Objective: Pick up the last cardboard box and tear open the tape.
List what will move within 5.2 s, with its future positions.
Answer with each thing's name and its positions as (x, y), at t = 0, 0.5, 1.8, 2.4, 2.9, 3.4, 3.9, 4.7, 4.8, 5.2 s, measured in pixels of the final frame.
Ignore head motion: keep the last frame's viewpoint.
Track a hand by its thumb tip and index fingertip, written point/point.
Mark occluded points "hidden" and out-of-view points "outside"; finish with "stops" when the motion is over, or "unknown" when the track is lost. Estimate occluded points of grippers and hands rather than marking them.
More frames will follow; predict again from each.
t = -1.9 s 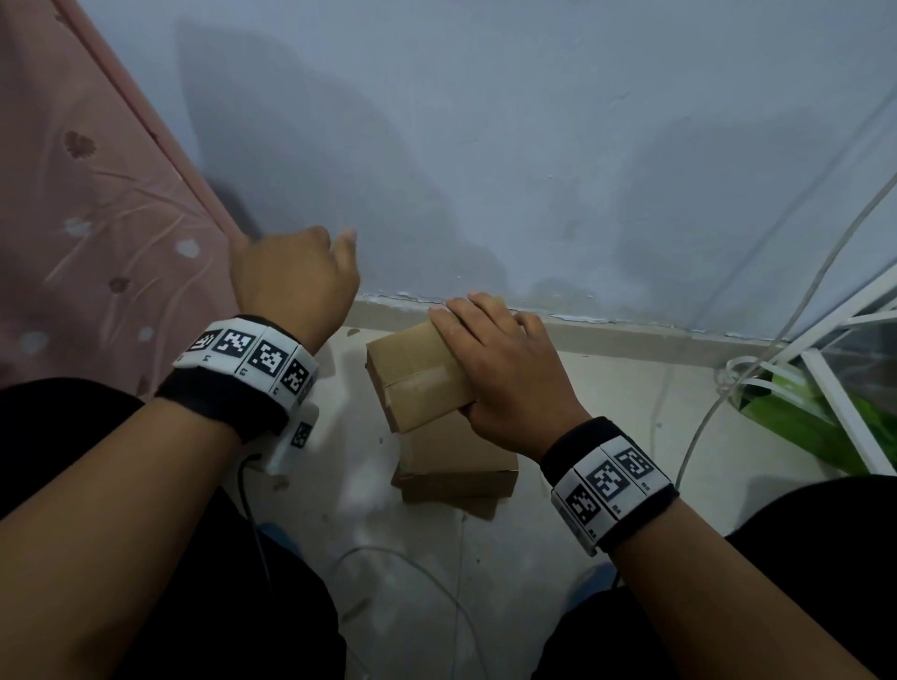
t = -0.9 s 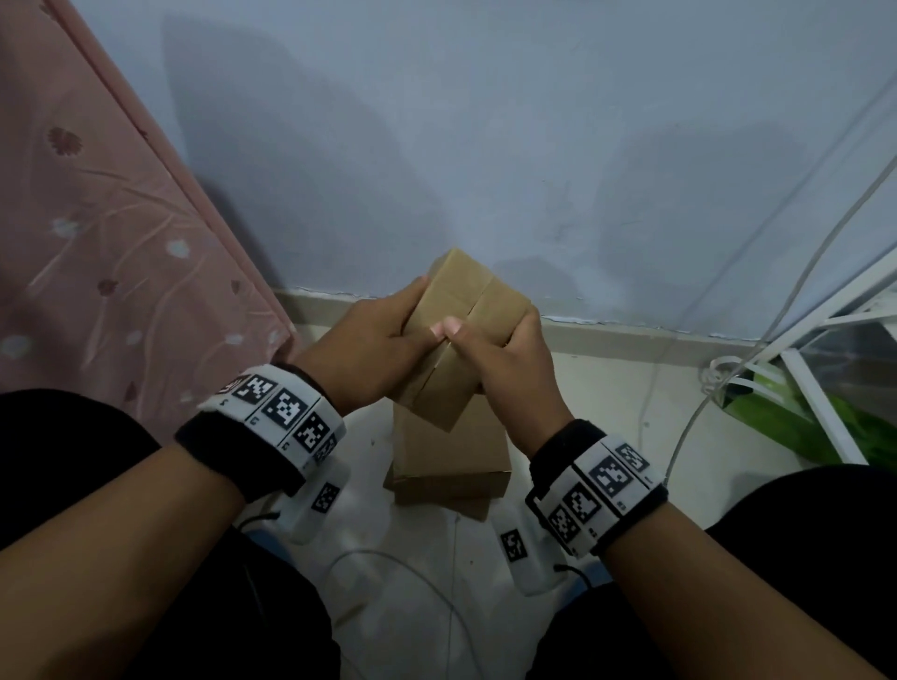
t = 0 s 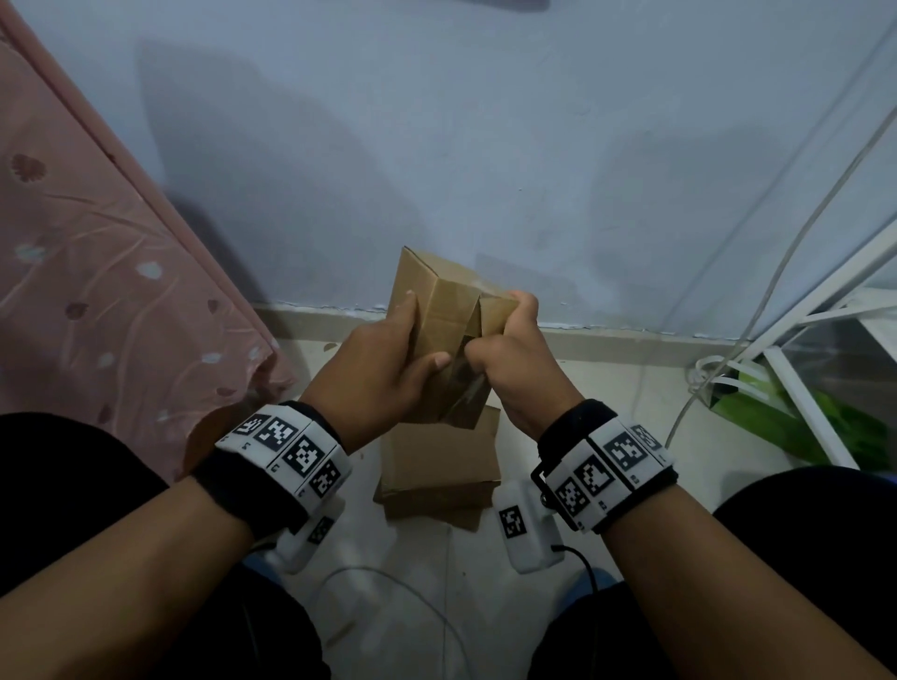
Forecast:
small brown cardboard box: (448, 334) (433, 327) (432, 446) (455, 454) (454, 464) (431, 454) (441, 451) (386, 358) (399, 338) (401, 290)
left hand: (447, 353)/(430, 305) (452, 374)/(424, 291) (446, 373)/(441, 368) (426, 368)/(423, 388) (418, 371)/(413, 367) (432, 345)/(421, 359) (446, 344)/(446, 368) (357, 403)/(344, 345) (375, 381)/(342, 333) (391, 352)/(349, 306)
right hand: (474, 350)/(498, 296) (459, 361)/(460, 305) (453, 383)/(449, 385) (457, 375)/(437, 367) (461, 388)/(428, 375) (428, 385)/(418, 380) (448, 352)/(441, 369) (557, 312)/(539, 327) (539, 330)/(524, 345) (466, 381)/(471, 399)

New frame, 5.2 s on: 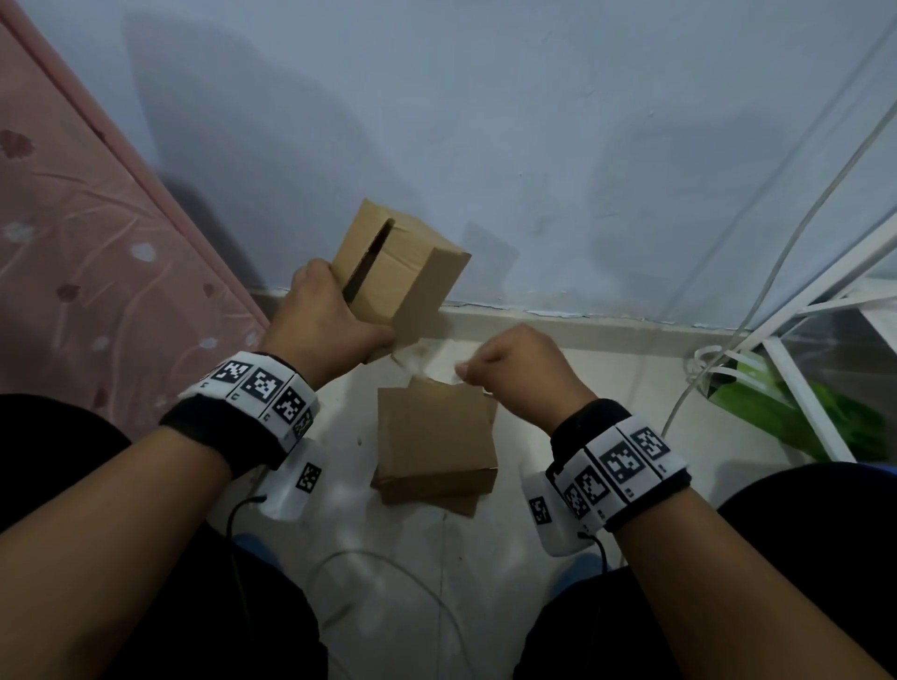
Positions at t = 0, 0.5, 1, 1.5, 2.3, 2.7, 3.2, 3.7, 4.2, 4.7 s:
small brown cardboard box: (398, 275) (402, 260) (430, 283) (409, 276) (382, 231) (394, 241) (425, 281) (433, 293) (395, 362) (373, 443)
strip of clear tape: (418, 367) (412, 386) (439, 416) (428, 423) hidden hidden hidden hidden hidden hidden
left hand: (387, 337)/(345, 290) (396, 320)/(347, 274) (427, 325)/(385, 311) (408, 310)/(363, 310) (404, 288)/(337, 251) (414, 299)/(347, 260) (426, 328)/(365, 281) (425, 350)/(374, 295) (396, 386)/(364, 317) (428, 398)/(424, 387)
right hand: (463, 367)/(467, 385) (439, 406)/(454, 432) (456, 358)/(464, 370) (456, 383)/(443, 396) (360, 554)/(375, 540) (383, 538)/(357, 565) (387, 544)/(352, 536) (342, 589)/(338, 561) (373, 470)/(380, 409) (436, 400)/(433, 371)

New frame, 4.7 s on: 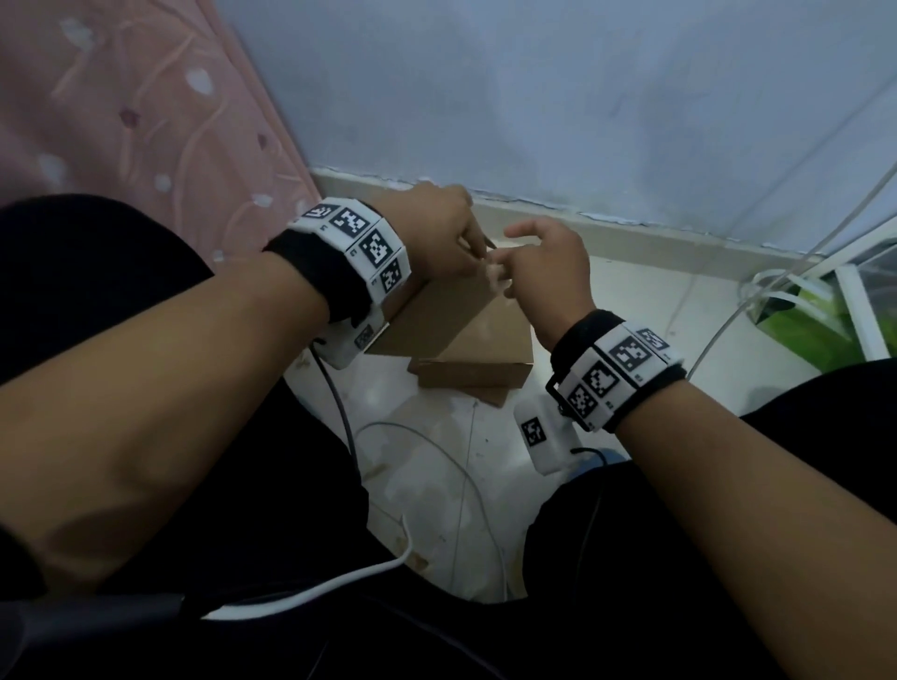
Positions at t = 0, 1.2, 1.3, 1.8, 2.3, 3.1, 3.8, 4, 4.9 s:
small brown cardboard box: (428, 308) (446, 316) (446, 316) (446, 298) (452, 270) (448, 274) (453, 291) (445, 281) (426, 233)
left hand: (488, 267)/(481, 260) (505, 260)/(482, 259) (503, 265)/(489, 259) (511, 242)/(477, 256) (502, 221)/(488, 223) (512, 234)/(468, 236) (510, 233)/(485, 241) (499, 221)/(467, 231) (481, 162)/(442, 168)
right hand: (499, 265)/(498, 236) (496, 259)/(500, 249) (500, 265)/(497, 247) (502, 237)/(503, 228) (497, 221)/(502, 213) (486, 218)/(493, 236) (512, 198)/(508, 238) (500, 206)/(494, 242) (447, 313)/(492, 332)

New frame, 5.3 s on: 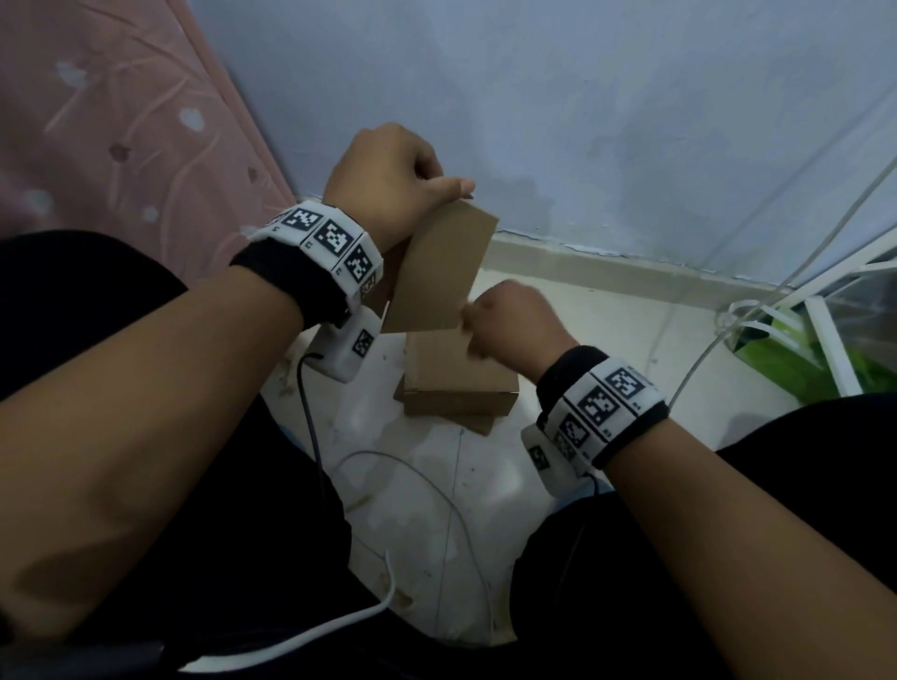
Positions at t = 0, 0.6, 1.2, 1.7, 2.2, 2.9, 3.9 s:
small brown cardboard box: (437, 266) (492, 281) (484, 269) (505, 221) (499, 207) (509, 242) (480, 205)
left hand: (470, 178)/(440, 194) (463, 205)/(497, 206) (428, 205)/(454, 180) (456, 198)/(486, 174) (481, 220)/(457, 230) (473, 219)/(486, 215) (433, 192)/(434, 196)
right hand: (463, 311)/(477, 342) (560, 215)/(536, 256) (551, 220)/(564, 239) (521, 278)/(518, 250) (514, 265)/(518, 239) (557, 253)/(578, 232) (563, 267)/(553, 201)

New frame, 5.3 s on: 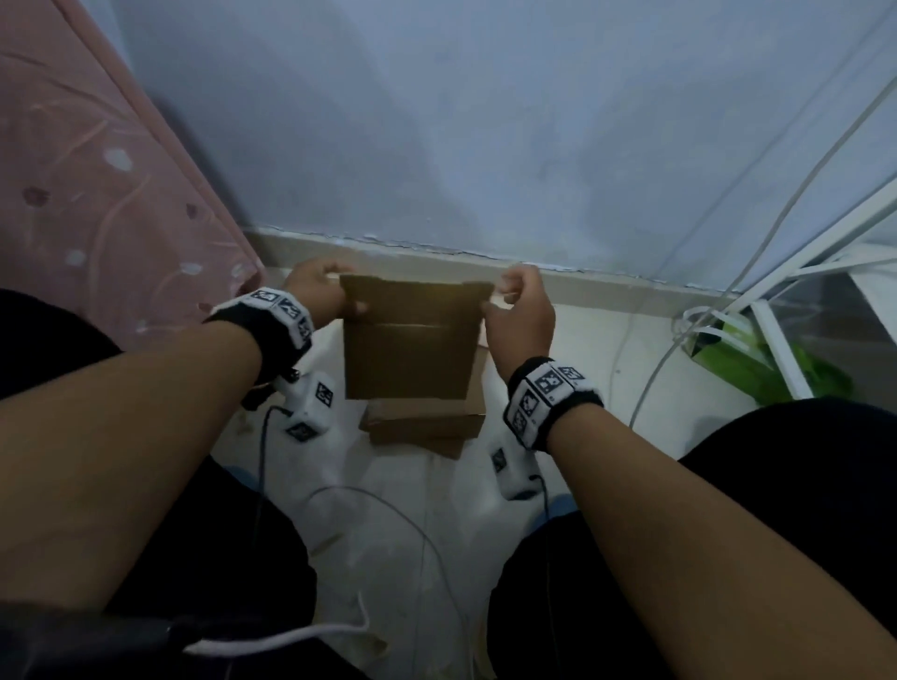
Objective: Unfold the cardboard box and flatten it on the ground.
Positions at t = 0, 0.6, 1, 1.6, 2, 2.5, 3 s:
small brown cardboard box: (413, 336) (425, 371) (435, 371) (439, 370) (436, 371) (433, 368) (431, 390)
left hand: (368, 308)/(362, 276) (414, 370)/(375, 333) (417, 369)/(396, 339) (411, 373)/(384, 356) (420, 396)/(418, 371) (423, 399)/(415, 372) (425, 419)/(413, 392)
right hand: (481, 307)/(495, 282) (458, 365)/(477, 358) (447, 388)/(477, 378) (436, 398)/(464, 383) (433, 401)/(461, 384) (432, 402)/(459, 383) (430, 427)/(453, 401)

